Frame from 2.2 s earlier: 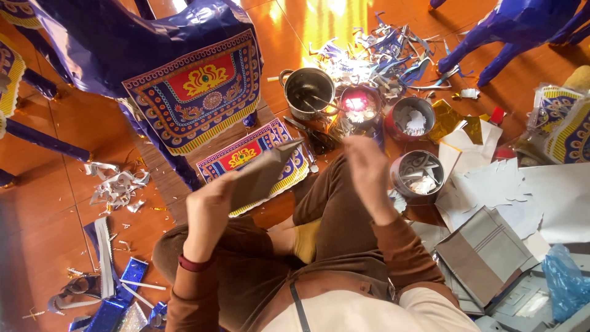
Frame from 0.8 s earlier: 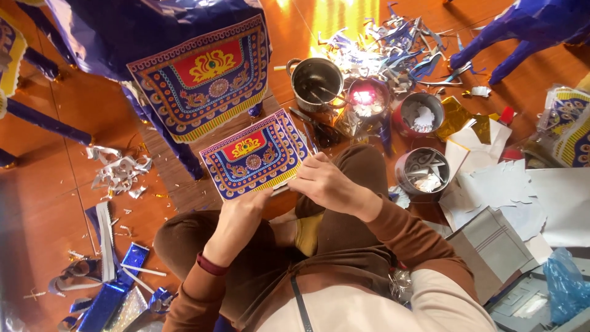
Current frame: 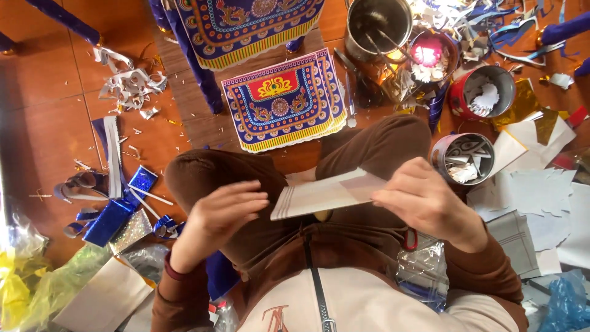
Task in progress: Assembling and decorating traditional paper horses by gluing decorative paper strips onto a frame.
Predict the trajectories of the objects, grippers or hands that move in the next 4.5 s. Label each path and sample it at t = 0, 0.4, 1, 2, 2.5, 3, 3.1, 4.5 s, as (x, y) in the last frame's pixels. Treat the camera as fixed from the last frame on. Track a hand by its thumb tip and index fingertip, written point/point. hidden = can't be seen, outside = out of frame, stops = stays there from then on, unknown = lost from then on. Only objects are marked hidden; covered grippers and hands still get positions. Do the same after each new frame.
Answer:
grey-brown plaid paper sheet: (327, 195) (335, 159) (301, 101) (290, 102) (282, 107) (281, 103) (281, 101) (291, 97)
left hand: (255, 223)/(262, 193) (294, 167)/(290, 170) (277, 132)/(273, 126) (266, 136)/(267, 116) (264, 122)/(261, 122) (256, 113)/(256, 117) (257, 112)/(256, 115) (285, 103)/(275, 84)
right hand: (373, 196)/(375, 201) (382, 110)/(381, 105) (323, 111)/(326, 99) (310, 136)/(303, 129) (303, 107)/(304, 98) (307, 94)/(304, 73) (309, 93)/(304, 71) (311, 91)/(306, 82)

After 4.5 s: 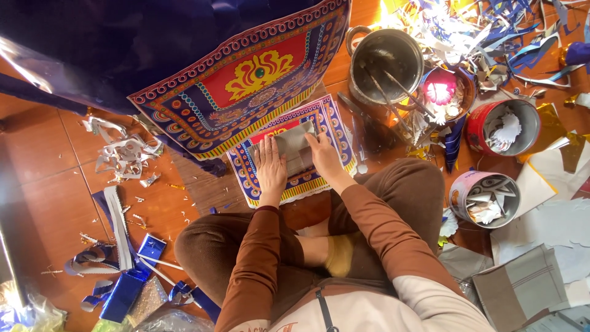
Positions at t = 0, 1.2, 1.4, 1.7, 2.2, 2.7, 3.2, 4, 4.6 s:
grey-brown plaid paper sheet: (290, 149) (295, 146) (300, 147) (296, 156) (300, 160) (326, 189) (307, 222) (291, 167) (292, 151)
left hand: (285, 154)/(273, 137) (290, 155)/(278, 136) (292, 153)/(280, 135) (288, 143)/(282, 134) (294, 145)/(293, 142) (259, 192)/(263, 183) (288, 218)/(290, 221) (258, 180)/(255, 179) (270, 173)/(265, 171)
right hand: (311, 144)/(304, 135) (292, 147)/(285, 134) (293, 160)/(291, 138) (299, 177)/(296, 143) (304, 150)/(302, 137) (334, 183)/(341, 188) (325, 204)/(336, 211) (322, 173)/(321, 165) (297, 167)/(295, 167)

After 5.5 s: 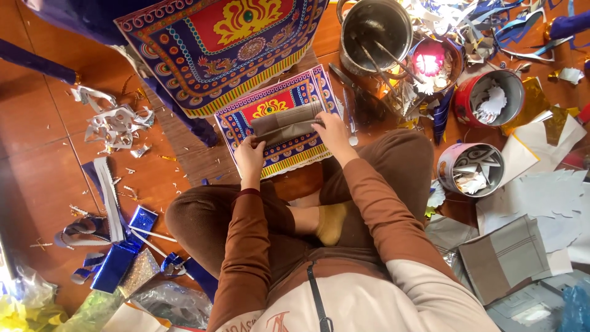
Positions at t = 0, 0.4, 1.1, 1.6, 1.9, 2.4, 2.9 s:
grey-brown plaid paper sheet: (288, 124) (289, 125) (289, 125) (294, 123) (297, 118) (302, 121) (300, 124)
left hand: (264, 145)/(259, 141) (266, 143)/(257, 136) (297, 149)/(291, 130) (303, 153)/(294, 130) (307, 154)/(299, 128) stops
right hand: (312, 126)/(316, 118) (314, 126)/(321, 113) (315, 125)/(321, 115) (317, 125)/(322, 116) (306, 130)/(308, 131) (314, 142)/(311, 138) (319, 130)/(322, 132)

